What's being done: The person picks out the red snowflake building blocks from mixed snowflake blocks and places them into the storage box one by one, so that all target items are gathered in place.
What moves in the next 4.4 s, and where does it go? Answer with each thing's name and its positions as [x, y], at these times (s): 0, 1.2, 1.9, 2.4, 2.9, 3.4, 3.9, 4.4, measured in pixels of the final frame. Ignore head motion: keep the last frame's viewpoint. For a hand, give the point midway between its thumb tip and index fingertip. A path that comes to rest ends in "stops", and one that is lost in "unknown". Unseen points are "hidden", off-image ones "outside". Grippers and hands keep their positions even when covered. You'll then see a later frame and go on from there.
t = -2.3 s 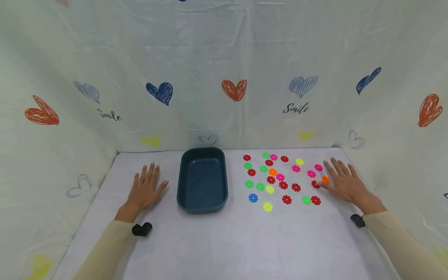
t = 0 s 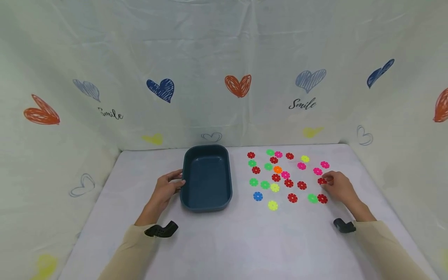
red snowflake block: [322, 181] [322, 180] [318, 182] [311, 180] [300, 179] [288, 179] [275, 180] [263, 182]
right hand: [324, 184] [325, 183] [322, 182] [313, 179] [301, 179] [288, 178] [275, 178] [263, 181]

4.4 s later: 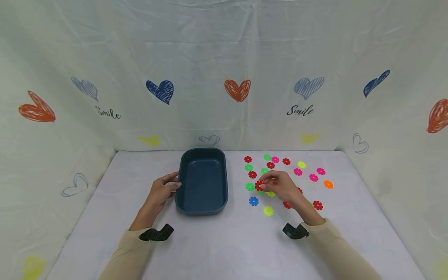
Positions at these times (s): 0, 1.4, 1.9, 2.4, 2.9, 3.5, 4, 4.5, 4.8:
red snowflake block: [260, 186] [229, 181] [219, 179] [210, 174] [205, 170] [198, 168] [194, 167] stops
right hand: [260, 185] [228, 180] [217, 177] [208, 174] [203, 169] [196, 167] [192, 166] stops

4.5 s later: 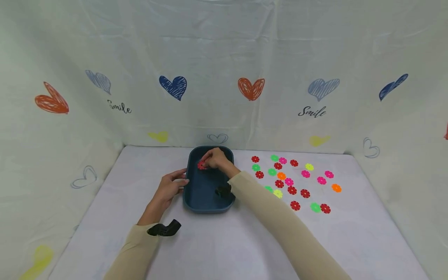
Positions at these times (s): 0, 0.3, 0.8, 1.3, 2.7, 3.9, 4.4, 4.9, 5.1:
right hand: [200, 165] [200, 165] [199, 164] [200, 165] [210, 163] [251, 180] [270, 187] [290, 191] [298, 192]

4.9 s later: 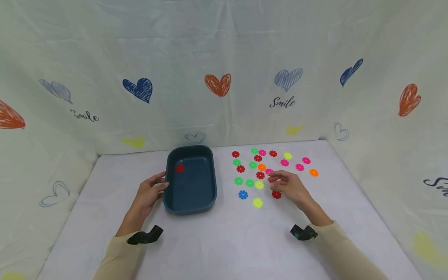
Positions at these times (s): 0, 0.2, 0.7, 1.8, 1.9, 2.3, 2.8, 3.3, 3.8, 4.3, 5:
red snowflake block: [304, 193] [304, 193] [304, 193] [304, 193] [304, 193] [304, 193] [304, 192] [305, 192] [306, 195] [307, 191] [278, 173]
right hand: [268, 182] [276, 182] [294, 184] [311, 191] [311, 191] [308, 193] [305, 193] [306, 194] [309, 195] [310, 192] [276, 174]

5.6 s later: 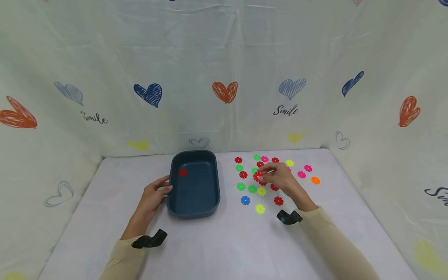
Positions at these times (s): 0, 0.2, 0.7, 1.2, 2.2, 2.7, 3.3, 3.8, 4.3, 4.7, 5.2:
red snowflake block: [258, 177] [252, 175] [237, 173] [223, 173] [209, 170] [201, 169] [192, 170] [185, 173] [183, 174] stops
right hand: [257, 176] [251, 174] [235, 172] [222, 172] [207, 170] [199, 168] [190, 170] [184, 173] [181, 175] stops

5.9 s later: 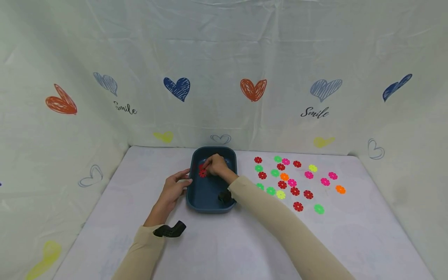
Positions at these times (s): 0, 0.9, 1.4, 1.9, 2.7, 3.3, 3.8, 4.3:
right hand: [203, 172] [204, 170] [214, 168] [237, 171] [270, 181] [293, 188] [304, 197] [304, 204]

